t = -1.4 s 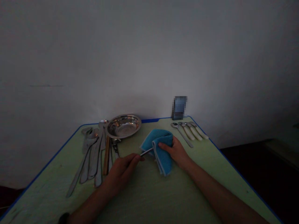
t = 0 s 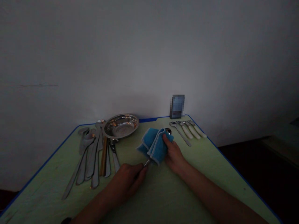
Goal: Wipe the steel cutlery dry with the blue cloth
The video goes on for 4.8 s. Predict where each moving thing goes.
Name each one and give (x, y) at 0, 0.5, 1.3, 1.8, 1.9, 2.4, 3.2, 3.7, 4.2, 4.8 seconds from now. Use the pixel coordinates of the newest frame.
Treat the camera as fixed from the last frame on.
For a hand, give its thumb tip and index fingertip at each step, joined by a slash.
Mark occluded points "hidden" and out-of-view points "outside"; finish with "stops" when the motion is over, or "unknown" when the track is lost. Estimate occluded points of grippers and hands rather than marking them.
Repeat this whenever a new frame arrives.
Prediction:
blue cloth: (155, 144) (160, 141) (151, 149) (158, 140) (158, 140) (156, 142) (158, 144) (156, 144) (155, 150) (157, 185)
long steel spoon: (149, 161) (150, 152) (147, 157) (149, 157) (149, 159) (147, 146) (146, 150) (150, 159) (156, 142) (143, 166)
left hand: (147, 170)/(143, 183) (137, 164)/(137, 174) (143, 166)/(140, 179) (139, 171)/(131, 185) (139, 172)/(131, 186) (132, 153)/(129, 166) (136, 158)/(131, 171) (146, 170)/(141, 181) (140, 161)/(138, 169) (136, 157)/(139, 156)
right hand: (163, 135)/(159, 136) (169, 133)/(165, 132) (160, 139)/(156, 139) (166, 133)/(163, 132) (165, 134)/(164, 132) (162, 138)/(162, 133) (166, 135)/(162, 135) (164, 135)/(160, 135) (160, 138)/(157, 140) (147, 172)/(153, 177)

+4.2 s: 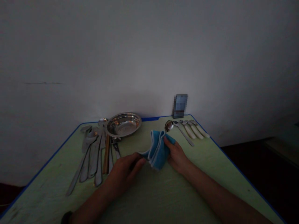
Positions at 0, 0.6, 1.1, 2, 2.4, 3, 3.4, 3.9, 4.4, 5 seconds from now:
blue cloth: (157, 149) (161, 185) (171, 177) (158, 151) (159, 146) (155, 148) (153, 148) (157, 147) (163, 145) (165, 148)
long steel spoon: (159, 141) (146, 164) (150, 156) (163, 139) (165, 143) (160, 146) (158, 147) (155, 152) (152, 148) (154, 148)
left hand: (143, 160)/(141, 168) (139, 155)/(142, 155) (126, 146)/(127, 143) (130, 154)/(134, 152) (149, 168)/(146, 174) (148, 170)/(148, 172) (146, 168)/(145, 165) (143, 165)/(141, 175) (139, 156)/(139, 163) (144, 161)/(144, 165)
right hand: (163, 137)/(160, 139) (150, 171)/(156, 176) (162, 161)/(170, 166) (164, 139)/(162, 143) (169, 137)/(166, 137) (166, 140)/(161, 140) (164, 141)/(159, 141) (167, 139)/(163, 140) (167, 138)/(168, 135) (168, 138)/(165, 139)

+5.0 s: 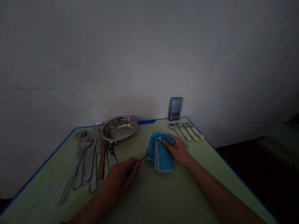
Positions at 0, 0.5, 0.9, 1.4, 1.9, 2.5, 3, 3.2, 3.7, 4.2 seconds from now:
blue cloth: (161, 151) (160, 157) (156, 157) (157, 155) (156, 161) (157, 153) (157, 151) (155, 156) (154, 161) (159, 150)
long steel spoon: (150, 151) (150, 157) (146, 158) (148, 155) (144, 159) (143, 159) (142, 157) (144, 154) (140, 155) (145, 159)
left hand: (140, 164)/(140, 168) (140, 165)/(139, 173) (138, 165)/(138, 173) (136, 163)/(134, 172) (136, 166)/(134, 175) (135, 168)/(140, 160) (134, 165)/(136, 160) (131, 162)/(134, 159) (129, 161)/(131, 158) (136, 169)/(143, 158)
right hand: (163, 140)/(161, 141) (160, 145)/(162, 147) (159, 143)/(158, 145) (161, 142)/(159, 143) (156, 148)/(156, 145) (163, 138)/(163, 147) (162, 138)/(160, 143) (158, 144)/(156, 142) (157, 149)/(153, 145) (167, 135)/(163, 138)

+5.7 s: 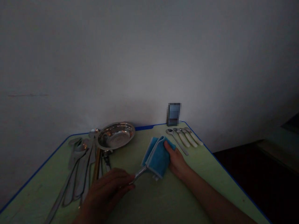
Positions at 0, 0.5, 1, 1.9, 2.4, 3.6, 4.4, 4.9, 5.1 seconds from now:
blue cloth: (157, 157) (155, 162) (154, 164) (156, 180) (153, 159) (157, 195) (158, 186) (166, 178) (157, 198)
long steel spoon: (144, 170) (145, 167) (136, 161) (140, 168) (144, 179) (143, 180) (143, 172) (142, 165) (142, 179)
left hand: (131, 189)/(135, 180) (130, 188)/(133, 182) (115, 169)/(118, 165) (123, 172)/(129, 170) (136, 195)/(138, 198) (127, 178)/(136, 175) (120, 173)/(127, 164) (112, 167)/(119, 160) (123, 172)/(128, 164)
right hand: (165, 142)/(161, 142) (159, 149)/(157, 149) (158, 153)/(155, 150) (154, 165)/(152, 157) (161, 146)/(159, 146) (148, 186)/(146, 181) (152, 174)/(150, 172) (156, 168)/(155, 168) (149, 181)/(148, 179)

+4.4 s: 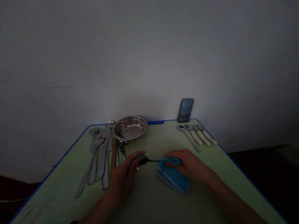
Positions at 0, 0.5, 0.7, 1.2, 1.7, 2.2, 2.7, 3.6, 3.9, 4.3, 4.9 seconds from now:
blue cloth: (173, 175) (180, 169) (171, 186) (171, 157) (169, 180) (169, 167) (168, 152) (174, 152) (173, 149) stops
long steel spoon: (158, 161) (156, 155) (157, 167) (170, 137) (158, 157) (168, 145) (175, 144) (161, 149) (160, 152) stops
left hand: (137, 160)/(143, 153) (130, 153)/(135, 148) (139, 159)/(143, 153) (146, 155)/(147, 146) (143, 157)/(146, 141) (147, 163)/(152, 146) (164, 182)/(167, 180) (143, 154)/(143, 161) (150, 160)/(147, 163) (149, 161)/(148, 168) (148, 158)/(146, 168)
right hand: (167, 164)/(164, 162) (171, 159)/(169, 159) (164, 170)/(162, 168) (173, 142)/(169, 145) (163, 161)/(165, 167) (169, 148)/(167, 152) (179, 138)/(174, 137) (176, 141)/(176, 135) (179, 138)/(176, 136) stops

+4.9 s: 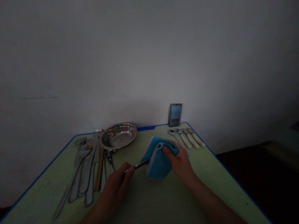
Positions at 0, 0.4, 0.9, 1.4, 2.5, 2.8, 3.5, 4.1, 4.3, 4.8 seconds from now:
blue cloth: (159, 157) (160, 160) (158, 159) (158, 158) (158, 158) (159, 159) (153, 165) (159, 159) (155, 163) (159, 157)
long steel spoon: (147, 161) (146, 163) (148, 161) (147, 162) (147, 164) (147, 164) (146, 167) (146, 165) (145, 167) (148, 164)
left hand: (135, 168)/(132, 179) (135, 169)/(133, 180) (135, 169)/(132, 180) (134, 169)/(132, 179) (138, 174)/(134, 180) (137, 173)/(135, 182) (137, 175)/(138, 182) (136, 175)/(134, 186) (139, 177)/(137, 186) (138, 178)/(137, 186)
right hand: (164, 147)/(162, 144) (165, 146)/(162, 147) (164, 151)/(162, 142) (164, 147)/(162, 143) (164, 146)/(162, 144) (164, 146)/(162, 144) (162, 149)/(159, 150) (166, 145)/(163, 149) (164, 148)/(160, 150) (165, 147)/(163, 144)

